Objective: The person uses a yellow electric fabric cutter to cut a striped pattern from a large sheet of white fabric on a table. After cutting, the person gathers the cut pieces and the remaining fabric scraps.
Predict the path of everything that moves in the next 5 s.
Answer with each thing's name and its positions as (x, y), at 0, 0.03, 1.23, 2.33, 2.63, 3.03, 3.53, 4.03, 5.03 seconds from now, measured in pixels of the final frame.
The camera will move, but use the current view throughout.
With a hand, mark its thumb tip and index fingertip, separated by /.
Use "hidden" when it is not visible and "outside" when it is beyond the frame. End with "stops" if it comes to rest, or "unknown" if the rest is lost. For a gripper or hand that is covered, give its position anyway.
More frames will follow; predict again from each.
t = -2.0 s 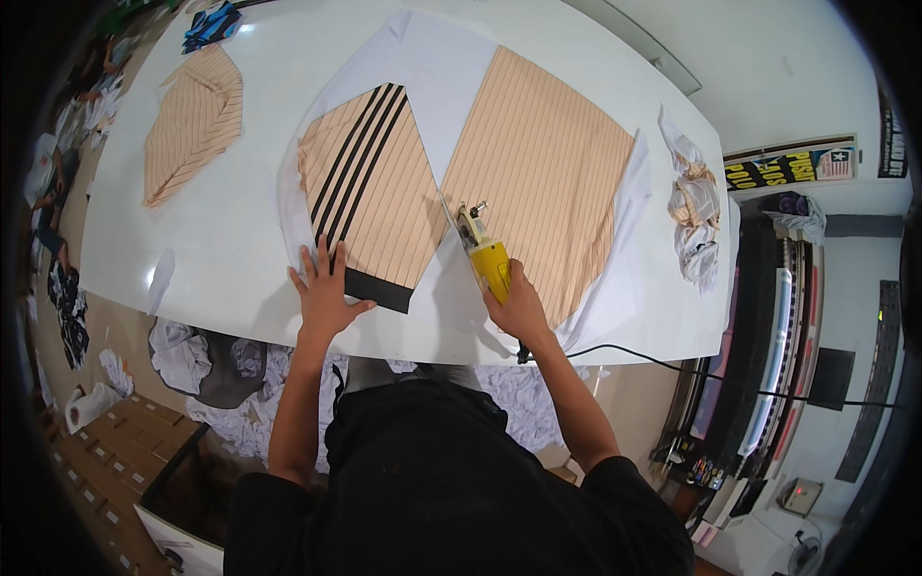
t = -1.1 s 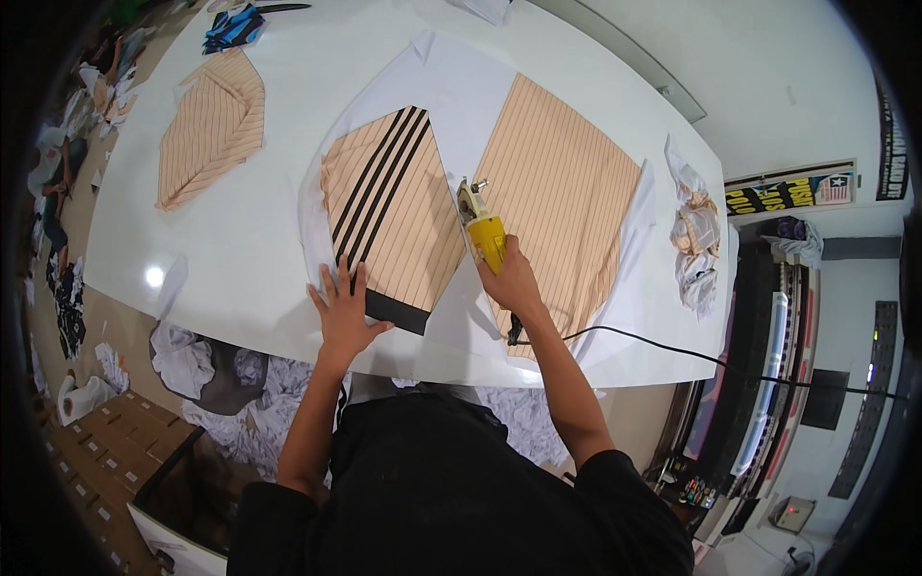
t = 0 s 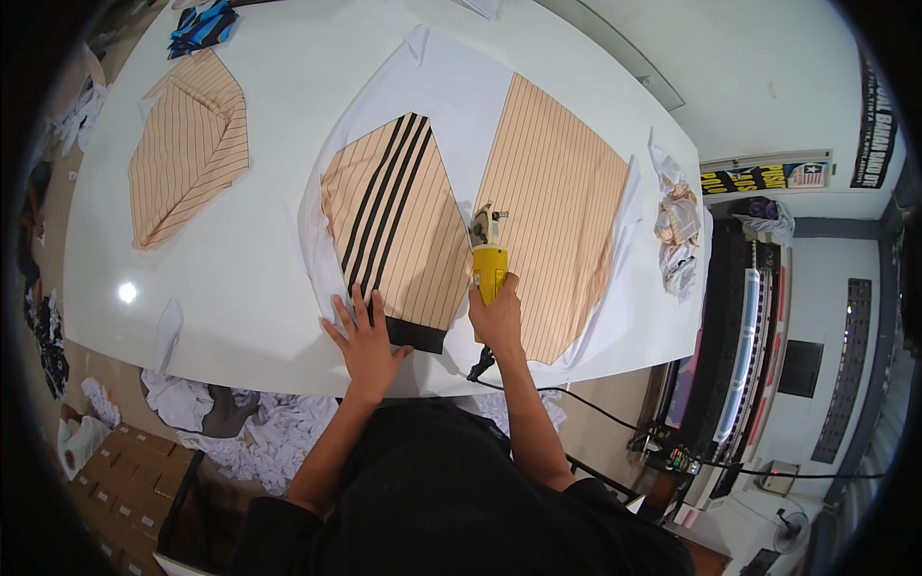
yellow electric fabric cutter: (488, 262) (488, 262) (506, 184) (522, 115) (526, 103) (533, 76) (614, 235) (652, 356) (542, 342)
large peach pinstriped fabric panel: (553, 213) (553, 213) (553, 213) (553, 213) (553, 213) (553, 213) (553, 213) (549, 222) (434, 154)
peach sleeve piece with black stripes and cuff: (395, 230) (395, 230) (395, 230) (395, 230) (395, 230) (396, 225) (307, 257) (281, 264) (281, 264)
left hand: (406, 351)/(373, 293) (406, 351)/(373, 293) (381, 320)/(337, 260) (374, 292)/(331, 227) (373, 291)/(323, 234) (392, 269)/(340, 214) (289, 234)/(248, 201) (547, 183)/(550, 149) (466, 259)/(441, 199)
right hand: (476, 288)/(502, 280) (476, 287)/(502, 279) (491, 203)/(515, 205) (509, 129)/(535, 134) (513, 114)/(538, 119) (524, 86)/(549, 94) (608, 240)/(609, 244) (648, 362)/(645, 362) (535, 370)/(553, 356)

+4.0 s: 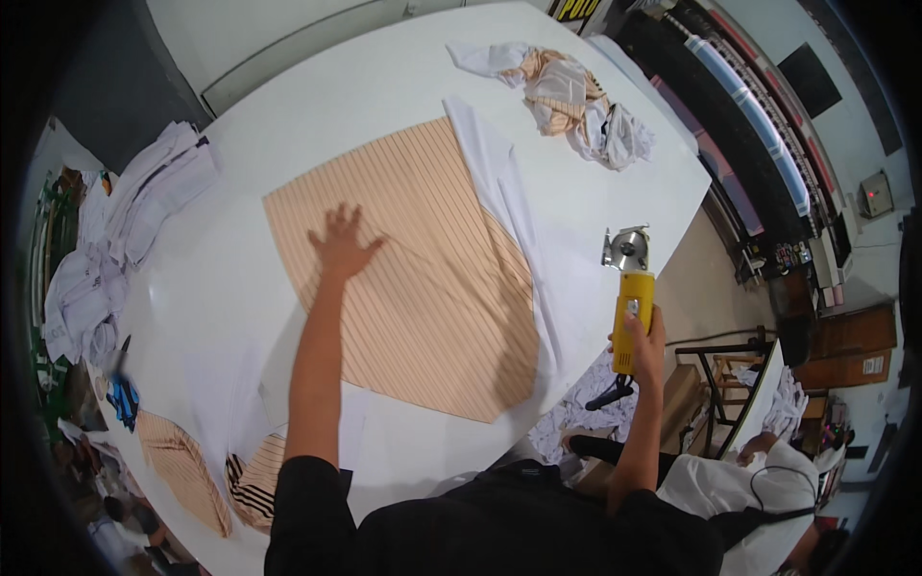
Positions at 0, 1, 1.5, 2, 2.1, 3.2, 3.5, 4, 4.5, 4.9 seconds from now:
yellow electric fabric cutter: (632, 295) (494, 394) (456, 404) (448, 396) (448, 392) (424, 349) (440, 359) (443, 384) (425, 376) (388, 355)
large peach pinstriped fabric panel: (411, 274) (266, 369) (273, 399) hidden hidden (265, 395) (271, 400) (279, 410) (275, 411) (274, 405)
left hand: (379, 239)/(354, 207) (374, 384)/(318, 360) (395, 423)/(337, 392) unknown
right hand: (629, 313)/(633, 305) (507, 424)/(519, 392) (467, 433)/(482, 411) (458, 425)/(475, 403) (455, 421)/(473, 399) (427, 377)/(448, 358) (456, 388)/(468, 358) (464, 411)/(469, 377) (446, 403)/(449, 370) (410, 381)/(412, 349)

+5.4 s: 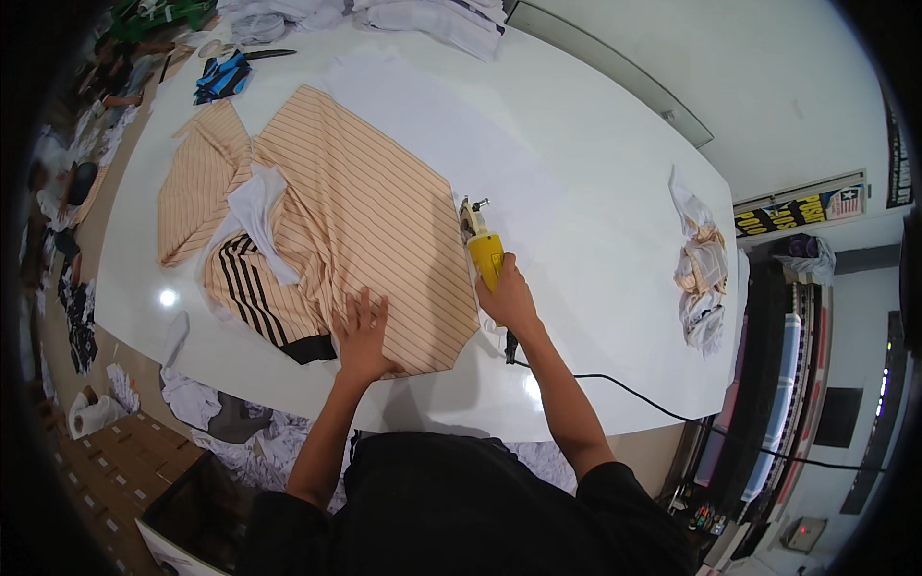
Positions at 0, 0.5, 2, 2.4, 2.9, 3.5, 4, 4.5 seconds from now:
yellow electric fabric cutter: (484, 249) (474, 205) (519, 319) (504, 301) (486, 274) (445, 218) (413, 174) (388, 137)
large peach pinstriped fabric panel: (375, 228) hidden (382, 289) (383, 290) (384, 290) (383, 287) (377, 282) (380, 275)
right hand: (481, 279)/(504, 265) (471, 235)/(493, 221) (531, 349)/(543, 322) (515, 330)/(527, 306) (496, 303)/(510, 279) (458, 247)/(473, 224) (423, 202)/(441, 179) (396, 162)/(414, 140)

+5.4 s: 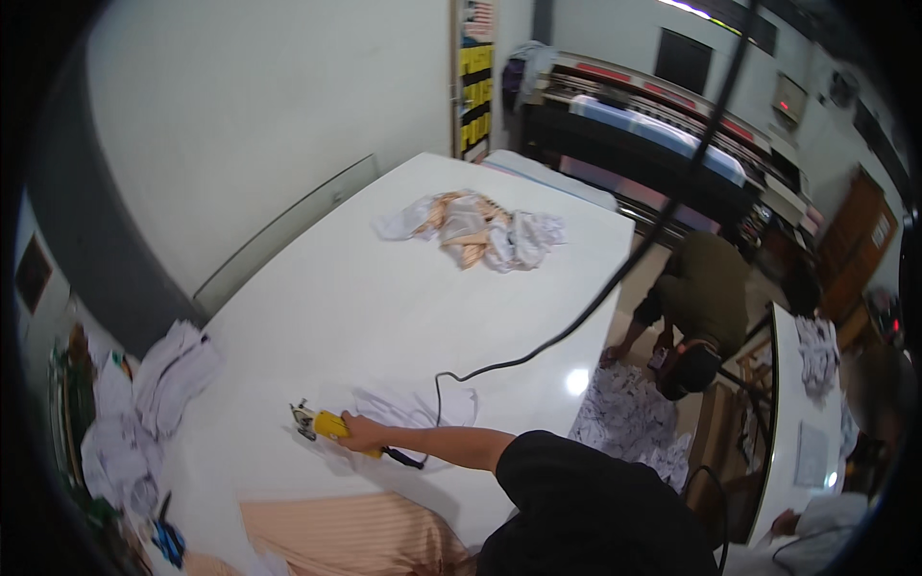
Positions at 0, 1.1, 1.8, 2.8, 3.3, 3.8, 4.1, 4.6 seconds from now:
yellow electric fabric cutter: (327, 423) (402, 405) (433, 385) (440, 378) (444, 378) (480, 384) (483, 401) (457, 487)
large peach pinstriped fabric panel: (360, 533) (358, 558) (441, 548) outside outside stops
peach sleeve piece with black stripes and cuff: outside outside outside outside outside (288, 475) (255, 468) (289, 537)
large white fabric offcut: (396, 418) (460, 417) (487, 403) (473, 428) stops
left hand: (455, 563)/(422, 562) (396, 562)/(358, 552) outside/(394, 566) unknown
right hand: (337, 445)/(343, 425) (410, 427)/(420, 410) (439, 402)/(445, 387) (449, 388)/(454, 377) (453, 389)/(458, 381) (487, 397)/(491, 389) (489, 415)/(492, 402) (480, 502)/(476, 474)

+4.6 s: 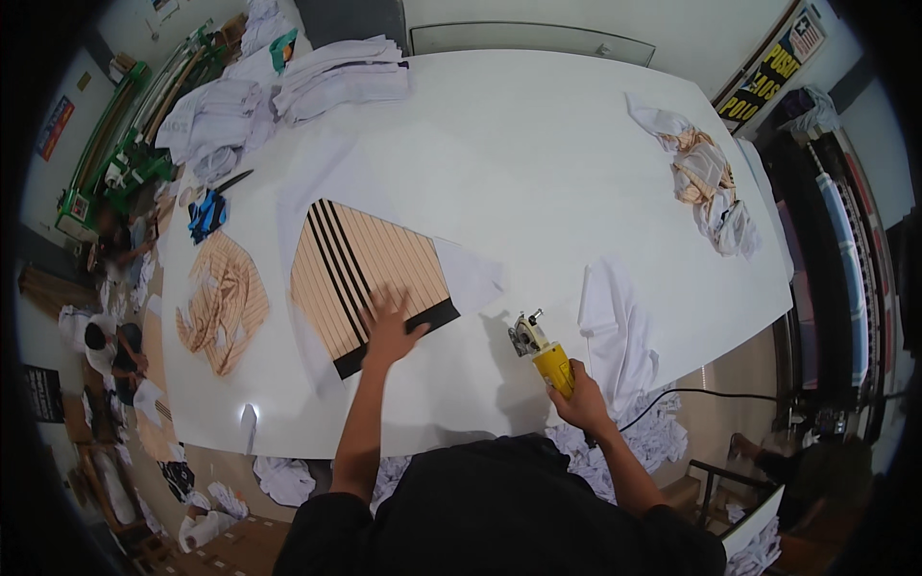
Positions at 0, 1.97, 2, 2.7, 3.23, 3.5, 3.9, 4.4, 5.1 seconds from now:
yellow electric fabric cutter: (547, 359) (489, 329) (489, 328) (473, 290) (455, 244) (489, 243) (593, 299) (579, 328) (511, 422)
peach sleeve piece with black stripes and cuff: (367, 284) (290, 310) (290, 310) (290, 310) (290, 310) (290, 310) (356, 329) (386, 286) (381, 333)
small white fabric offcut: (473, 271) (443, 274) (443, 274) (443, 274) (443, 229) (475, 216) (566, 281) (562, 295) (556, 313)
right hand: (553, 388)/(571, 363) (495, 358)/(512, 333) (494, 358)/(512, 333) (475, 318)/(495, 299) (456, 269)/(476, 252) (483, 263)/(505, 254) (587, 313)/(598, 307) (576, 355)/(592, 338) (510, 451)/(533, 427)

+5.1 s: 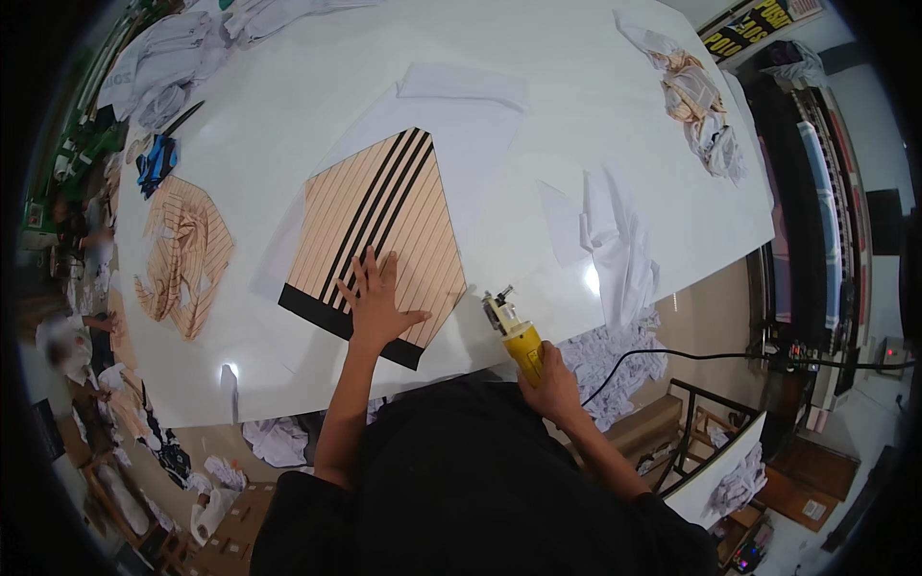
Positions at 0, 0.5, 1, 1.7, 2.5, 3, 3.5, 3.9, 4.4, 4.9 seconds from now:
yellow electric fabric cutter: (520, 340) (496, 322) (495, 316) (483, 256) (466, 176) (455, 132) (469, 136) (456, 130) (418, 110) (485, 67)
right hand: (523, 372)/(544, 344) (494, 358)/(519, 333) (492, 352)/(521, 324) (481, 292)/(507, 267) (465, 208)/(487, 191) (456, 161)/(479, 145) (490, 159)/(497, 135) (478, 152)/(484, 131) (435, 130)/(441, 106) (489, 87)/(502, 74)

